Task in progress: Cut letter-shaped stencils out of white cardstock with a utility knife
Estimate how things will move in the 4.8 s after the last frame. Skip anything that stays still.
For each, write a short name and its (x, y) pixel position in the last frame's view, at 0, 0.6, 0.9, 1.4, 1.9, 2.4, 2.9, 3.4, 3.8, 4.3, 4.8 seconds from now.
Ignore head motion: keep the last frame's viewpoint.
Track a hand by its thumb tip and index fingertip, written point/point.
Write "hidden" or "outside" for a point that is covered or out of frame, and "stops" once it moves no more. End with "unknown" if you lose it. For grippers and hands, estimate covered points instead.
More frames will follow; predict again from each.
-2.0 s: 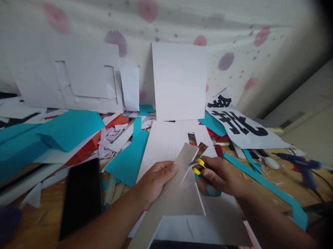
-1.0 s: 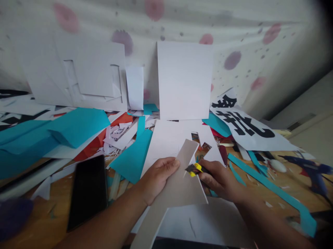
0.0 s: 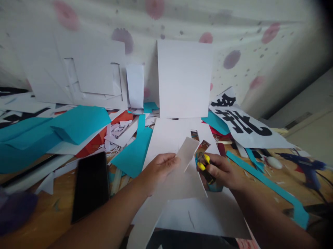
yellow and black utility knife: (204, 163) (189, 167) (184, 176) (226, 143) (212, 130) (262, 221) hidden hidden (293, 248) hidden outside
white hook-shaped letter cutout: (172, 185) (165, 196) (163, 197) (174, 193) (165, 190) (181, 206) hidden hidden hidden hidden outside
left hand: (182, 156)/(183, 166) (180, 158)/(167, 167) (180, 156)/(167, 164) (184, 164)/(177, 167) (176, 169)/(183, 162) (192, 219)/(187, 166) unknown
right hand: (207, 170)/(201, 173) (189, 168)/(185, 167) (186, 171)/(182, 173) (208, 144)/(207, 141) (195, 139)/(196, 136) unknown

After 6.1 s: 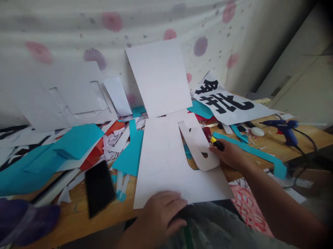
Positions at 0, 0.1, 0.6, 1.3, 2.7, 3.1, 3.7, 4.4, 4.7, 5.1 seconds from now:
yellow and black utility knife: (217, 144) (225, 146) (227, 155) (232, 144) hidden (240, 148) stops
white hook-shaped letter cutout: (199, 149) (195, 148) (195, 148) (195, 148) (205, 126) (205, 130) stops
white cardstock sheet with letter-shaped hole: (176, 158) (176, 158) (176, 158) (176, 158) (177, 153) (172, 157) (175, 165) (171, 166) stops
black smartphone: (99, 187) (99, 187) (99, 187) (99, 187) (99, 187) (99, 187) (94, 174) (88, 188) (97, 180) (141, 125)
left hand: (183, 220)/(186, 201) (171, 216)/(174, 206) (151, 187)/(154, 178) (157, 195)/(163, 188) (158, 170)/(163, 160) (165, 173)/(168, 160) (175, 173)/(170, 154) (173, 177)/(174, 164) (172, 176)/(174, 161) (153, 147)/(157, 145)
right hand: (210, 147)/(214, 148) (217, 149)/(223, 150) (224, 156)/(231, 153) (228, 145)/(234, 141) (209, 141)/(204, 131) (188, 163)/(180, 157) (77, 219)/(90, 186) (97, 209)/(100, 179) (104, 200)/(104, 168) (132, 144)/(145, 124)

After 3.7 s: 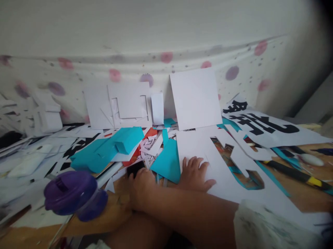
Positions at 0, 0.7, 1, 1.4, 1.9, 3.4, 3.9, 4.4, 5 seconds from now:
white cardstock sheet with letter-shaped hole: (221, 173) (219, 172) (219, 172) (219, 172) (219, 172) (219, 172) (219, 172) (226, 166) (224, 170)
black smartphone: (135, 169) (131, 180) (139, 175) (183, 131) (181, 139) (169, 140) (158, 142) stops
left hand: (217, 184)/(208, 164) (215, 188)/(215, 175) (212, 188)/(213, 172) (193, 152)/(195, 152) (174, 142)/(181, 139) (159, 138)/(168, 139) (154, 138)/(153, 139) (189, 155)/(185, 148) (183, 144)/(183, 145)
right hand: (123, 207)/(131, 180) (139, 203)/(141, 175) (144, 196)/(146, 165) (176, 146)/(187, 130) (188, 157)/(184, 135) (187, 143)/(189, 133) (226, 149)/(220, 145) (272, 170)/(266, 165) (259, 172)/(254, 165)

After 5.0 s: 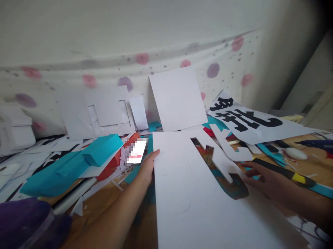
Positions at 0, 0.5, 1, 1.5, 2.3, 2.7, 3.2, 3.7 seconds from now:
white cardstock sheet with letter-shaped hole: (195, 181) (195, 176) (195, 175) (202, 180) (205, 183) (206, 184) (203, 180) (205, 184)
left hand: (161, 151)/(163, 152) (163, 165)/(166, 159) (158, 160)/(163, 156) (167, 163)/(167, 154) (162, 176)/(170, 165) (162, 176)/(171, 169) (158, 180)/(159, 186) unknown
right hand: (242, 175)/(238, 166) (240, 170)/(239, 156) (238, 168)/(239, 149) (219, 159)/(213, 148) (201, 171)/(204, 156) (202, 171)/(204, 157) (207, 154)/(200, 151) (210, 155)/(204, 156)

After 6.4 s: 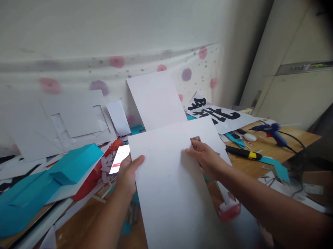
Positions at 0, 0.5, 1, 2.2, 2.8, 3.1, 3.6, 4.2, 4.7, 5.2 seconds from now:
yellow and black utility knife: (244, 153) (239, 151) (237, 150) (286, 135) (208, 144) (202, 147) (198, 154) (197, 159) (199, 163) (204, 170)
white cardstock sheet with letter-shaped hole: (185, 178) (187, 177) (189, 177) (187, 176) (184, 174) (181, 169) (178, 167) (179, 169) (179, 172) (179, 175)
right hand: (184, 150)/(185, 149) (235, 152)/(231, 146) (237, 152)/(231, 146) (262, 141)/(258, 131) (187, 143)/(186, 131) (180, 143)/(180, 134) (177, 146)/(175, 138) (178, 153)/(174, 142) (180, 158)/(175, 148) (185, 165)/(177, 154)

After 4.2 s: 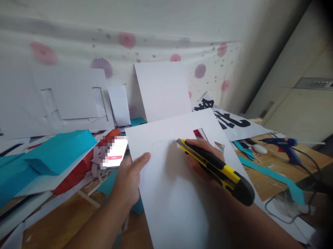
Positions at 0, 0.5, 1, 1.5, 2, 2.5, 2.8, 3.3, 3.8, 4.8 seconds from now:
yellow and black utility knife: (217, 169) (220, 175) (225, 184) (231, 197) (247, 226) (256, 242) outside outside outside (237, 134)
white cardstock sheet with letter-shaped hole: (187, 176) (188, 179) (188, 184) (187, 187) (185, 188) (184, 188) (183, 188) (184, 186) (184, 191) (193, 189)
left hand: (152, 153)/(149, 148) (152, 153)/(151, 148) (152, 153)/(151, 148) (152, 153)/(150, 147) (151, 153)/(149, 147) (152, 154)/(149, 148) (153, 154)/(150, 147) (154, 154)/(150, 148) (152, 153)/(148, 147) (162, 159)/(158, 150)
right hand: (189, 156)/(187, 142) (190, 163)/(188, 150) (196, 172)/(190, 158) (200, 183)/(193, 170) (211, 207)/(202, 191) (216, 219)/(206, 201) (221, 228)/(211, 210) unknown

